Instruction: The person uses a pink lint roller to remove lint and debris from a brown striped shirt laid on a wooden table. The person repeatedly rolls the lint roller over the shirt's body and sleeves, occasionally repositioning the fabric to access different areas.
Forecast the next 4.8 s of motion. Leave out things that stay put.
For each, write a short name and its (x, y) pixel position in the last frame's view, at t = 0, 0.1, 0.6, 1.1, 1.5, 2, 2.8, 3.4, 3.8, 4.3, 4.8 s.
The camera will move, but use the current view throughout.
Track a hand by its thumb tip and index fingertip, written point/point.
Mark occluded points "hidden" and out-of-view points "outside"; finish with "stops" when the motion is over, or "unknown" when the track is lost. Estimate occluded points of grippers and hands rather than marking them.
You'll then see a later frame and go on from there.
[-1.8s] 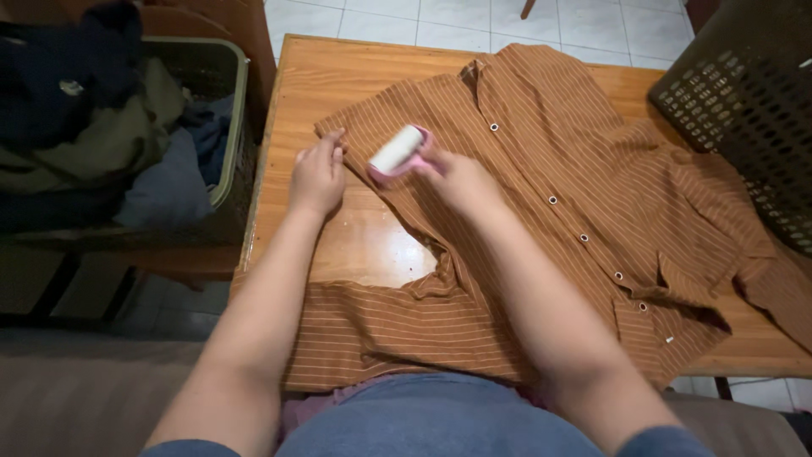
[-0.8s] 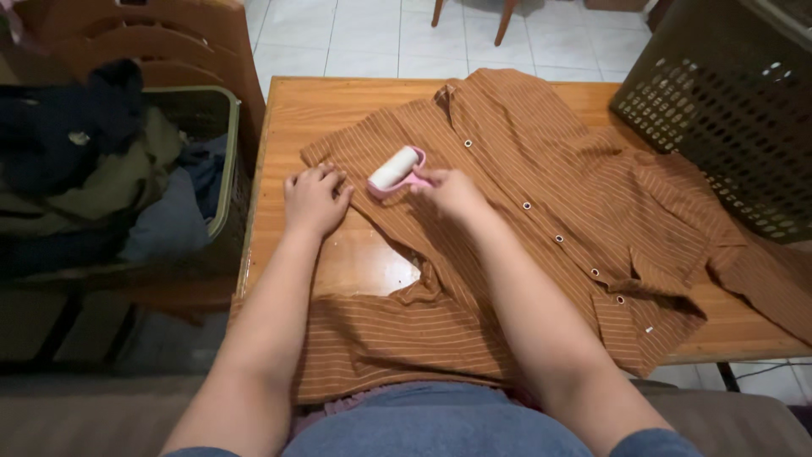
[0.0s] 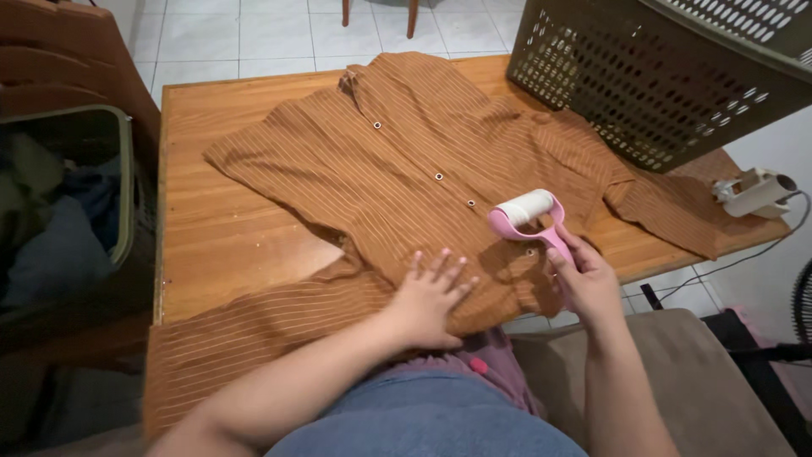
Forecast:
pink lint roller: (533, 220) (534, 216) (521, 208) (446, 231) (405, 198) (438, 212) (529, 251) (522, 226) (455, 219) (385, 153) (381, 143)
brown striped shirt: (425, 190) (411, 189) (358, 198) (359, 199) (347, 196) (344, 193) (342, 198) (329, 214) (335, 208) (334, 205) (328, 205)
left hand: (459, 348)/(473, 277) (432, 350)/(446, 280) (376, 253)/(361, 227) (420, 276)/(355, 203) (411, 291)/(353, 210) (411, 288)/(357, 206) (377, 301)/(374, 224) (431, 336)/(430, 284) (427, 262)/(377, 209) (434, 266)/(382, 210) (429, 269)/(380, 214)
right hand: (553, 253)/(556, 226) (552, 254)/(558, 226) (546, 244)/(553, 210) (465, 256)/(463, 233) (420, 214)/(418, 194) (452, 233)/(450, 215) (563, 278)/(563, 252) (545, 251)/(537, 254) (482, 248)/(475, 226) (395, 168)/(394, 153) (389, 159)/(390, 142)

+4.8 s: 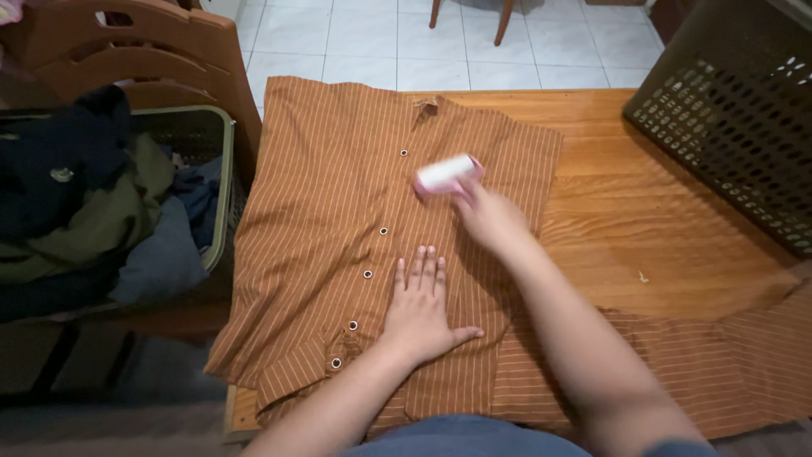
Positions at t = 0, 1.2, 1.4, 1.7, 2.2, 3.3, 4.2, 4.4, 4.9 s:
pink lint roller: (450, 178) (502, 226) (464, 156) (470, 164) (489, 180) (480, 279) (527, 282) (623, 292) (659, 294)
brown striped shirt: (384, 241) (386, 248) (386, 250) (381, 241) (383, 243) (385, 257) (385, 255) (389, 238) (362, 237)
left hand: (480, 329)/(437, 257) (452, 252)/(408, 193) (454, 258)/(408, 197) (455, 257)/(407, 194) (456, 256)/(408, 193) (376, 297)/(375, 256) (382, 302)/(373, 262) (379, 268)/(369, 231) (458, 387)/(469, 305)
right hand: (456, 198)/(460, 177) (517, 254)/(519, 228) (472, 174)/(476, 156) (478, 179)/(483, 171) (497, 200)/(502, 179) (517, 285)/(507, 273) (565, 289)/(558, 273) (644, 327)/(651, 307) (665, 329)/(689, 325)

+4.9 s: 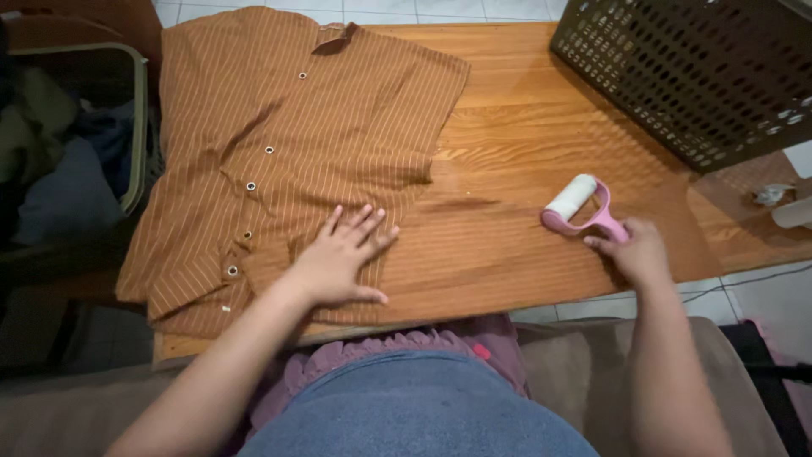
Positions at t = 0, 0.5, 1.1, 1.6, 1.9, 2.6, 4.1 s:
pink lint roller: (582, 211) (429, 252) (505, 253) (491, 221) (594, 224) (611, 237) (560, 225)
brown striped shirt: (292, 171) (297, 169) (304, 171) (301, 175) (303, 173) (314, 169) (281, 162)
left hand: (390, 302)/(399, 227) (372, 296)/(359, 218) (340, 250)/(353, 220) (365, 268)/(358, 225) (398, 253)/(390, 220) (412, 302)/(420, 248) (394, 282)/(377, 212)
right hand: (587, 241)/(609, 237) (474, 262)/(471, 244) (542, 257)/(530, 240) (519, 220)/(509, 206) (631, 234)/(629, 222) (647, 252)/(644, 235) (593, 223)/(586, 219)

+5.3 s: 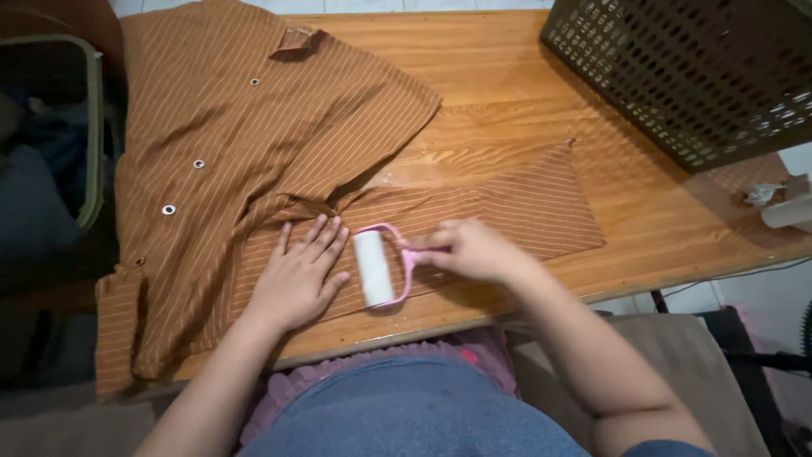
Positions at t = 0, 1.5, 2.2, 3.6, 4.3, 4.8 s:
pink lint roller: (384, 265) (567, 249) (602, 261) (284, 259) (330, 237) (508, 179)
brown striped shirt: (235, 175) (247, 181) (237, 183) (219, 185) (237, 181) (285, 165)
left hand: (348, 273)/(343, 228) (511, 265)/(505, 210) (504, 271)/(494, 211) (210, 303)/(213, 221) (306, 287)/(297, 256) (339, 302)/(327, 249)
right hand: (427, 260)/(418, 248) (590, 283)/(590, 265) (633, 291)/(628, 273) (316, 254)/(309, 237) (358, 276)/(370, 254) (523, 211)/(537, 192)

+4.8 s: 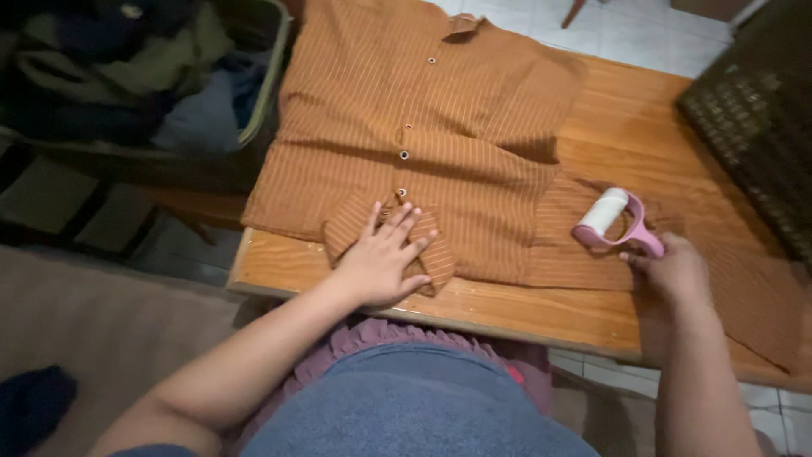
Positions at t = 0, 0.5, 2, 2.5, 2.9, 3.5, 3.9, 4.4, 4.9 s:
pink lint roller: (614, 222) (547, 272) (531, 249) (435, 232) (542, 301) (468, 252) (594, 254) (604, 218) (588, 241)
brown striped shirt: (416, 146) (436, 154) (430, 151) (432, 155) (431, 155) (428, 158) (428, 154) (454, 164) (466, 184)
left hand: (431, 279)/(433, 229) (441, 296)/(452, 288) (390, 269)/(396, 271) (388, 279)/(390, 277) (388, 276)/(391, 280) (383, 277)/(385, 262) (443, 300)/(455, 250) (409, 256)/(409, 221) (370, 267)/(375, 215)
right hand: (622, 258)/(641, 244) (589, 312)/(584, 287) (564, 283)/(562, 280) (466, 259)/(459, 236) (574, 331)/(565, 310) (501, 279)/(489, 257) (628, 294)/(625, 272) (596, 255)/(633, 244) (607, 280)/(620, 261)

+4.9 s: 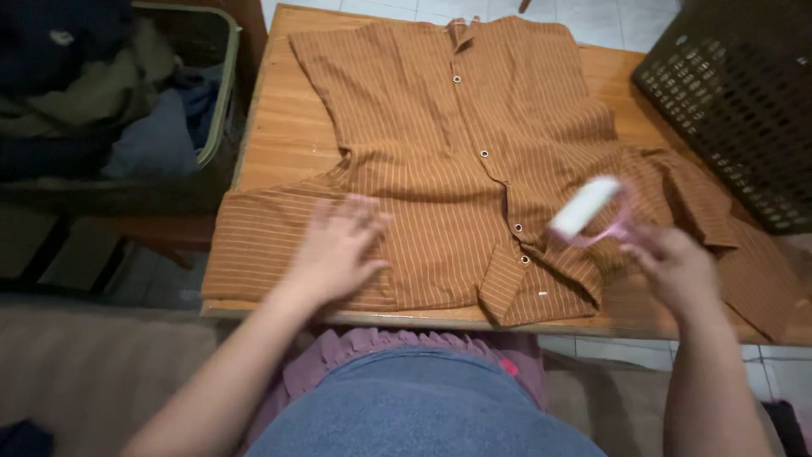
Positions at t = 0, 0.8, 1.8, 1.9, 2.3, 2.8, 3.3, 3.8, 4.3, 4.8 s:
pink lint roller: (595, 215) (499, 272) (503, 289) (506, 271) (406, 162) (469, 237) (373, 99) (472, 246) (389, 130) (470, 157)
brown striped shirt: (476, 171) (479, 163) (480, 167) (482, 169) (479, 170) (484, 170) (478, 166) (479, 160) (476, 161) (521, 155)
left hand: (389, 265)/(387, 213) (349, 251)/(333, 210) (375, 183)/(365, 156) (391, 174)/(384, 136) (342, 138)/(331, 112) (355, 159)/(342, 164) (345, 153)/(335, 157) (346, 143)/(340, 146) (340, 227)/(322, 173) (400, 282)/(388, 230)
right hand: (619, 249)/(627, 230) (530, 284)/(521, 263) (533, 320)/(525, 285) (534, 310)/(528, 276) (420, 187)/(416, 164) (491, 272)/(483, 243) (387, 114)/(387, 100) (488, 271)/(478, 241) (384, 179)/(406, 126) (480, 212)/(490, 162)

